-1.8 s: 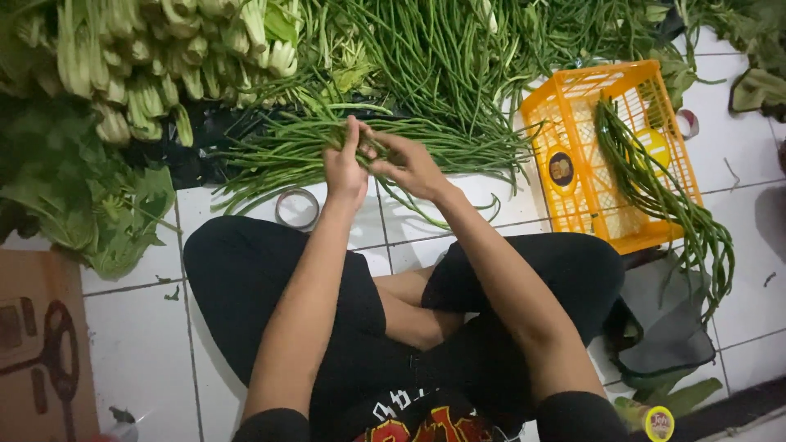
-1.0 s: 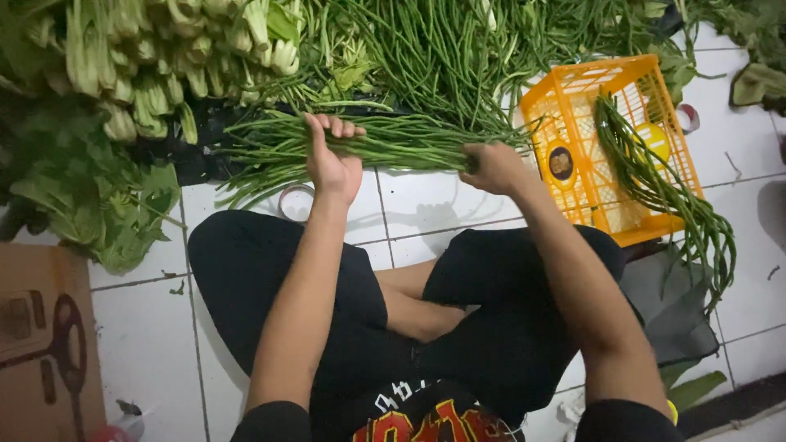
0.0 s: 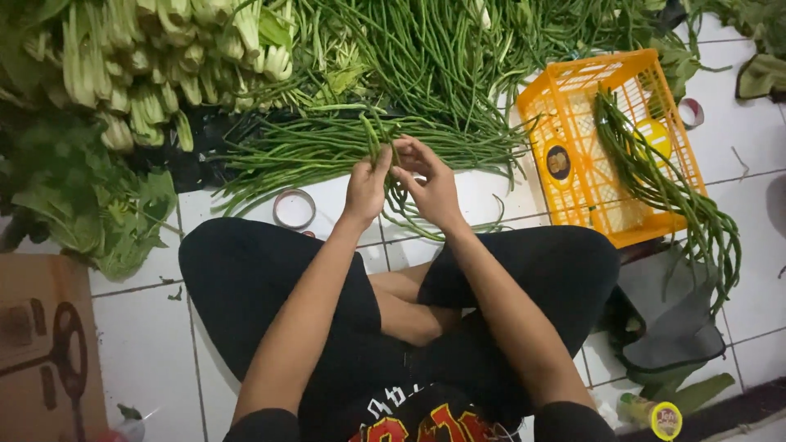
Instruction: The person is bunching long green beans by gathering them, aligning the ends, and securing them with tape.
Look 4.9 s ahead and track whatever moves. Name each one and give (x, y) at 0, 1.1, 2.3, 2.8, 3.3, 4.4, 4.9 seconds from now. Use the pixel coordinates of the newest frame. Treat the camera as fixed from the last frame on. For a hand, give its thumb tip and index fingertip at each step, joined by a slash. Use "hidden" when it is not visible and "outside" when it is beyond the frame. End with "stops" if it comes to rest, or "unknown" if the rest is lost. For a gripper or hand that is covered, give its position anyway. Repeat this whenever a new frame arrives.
left hand: (393, 142)/(413, 159) (377, 145)/(386, 139) (368, 141)/(383, 137) (380, 149)/(393, 142) (376, 148)/(388, 131) (357, 139)/(375, 134) (356, 136)/(384, 123)
right hand: (393, 171)/(405, 135) (384, 187)/(385, 175) (381, 189)/(380, 186) (384, 187)/(384, 190) (388, 185)/(385, 181) (387, 187)/(384, 182) (381, 190)/(383, 178)

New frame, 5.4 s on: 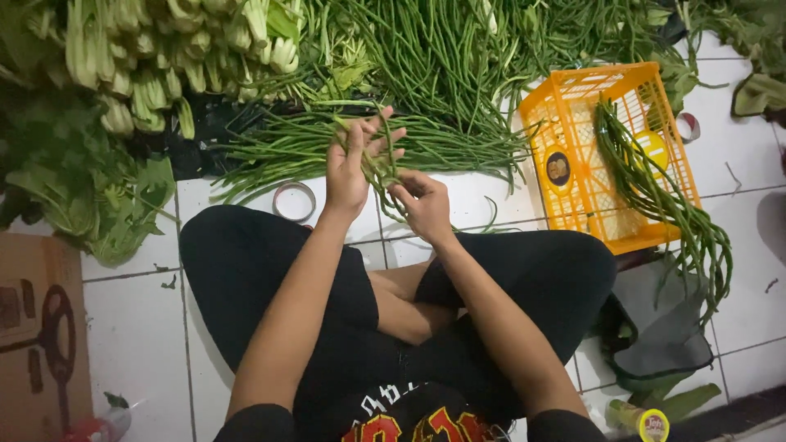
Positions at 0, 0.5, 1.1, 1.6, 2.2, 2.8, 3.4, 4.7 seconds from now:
small bunch of long green beans: (389, 199) (400, 203) (394, 200) (396, 197) (401, 191) (415, 167) (405, 223) (408, 208)
left hand: (351, 126)/(373, 133) (391, 141)/(402, 133) (357, 127)/(384, 130) (367, 137)/(388, 136) (380, 135)/(390, 154) (279, 124)/(307, 154) (329, 134)/(342, 174) (307, 162)/(301, 175)
right hand: (389, 188)/(391, 177) (397, 175)/(403, 170) (395, 178)/(397, 181) (393, 177)/(398, 172) (374, 199)/(391, 157) (465, 192)/(479, 193) (394, 227)/(397, 181) (440, 222)/(447, 211)

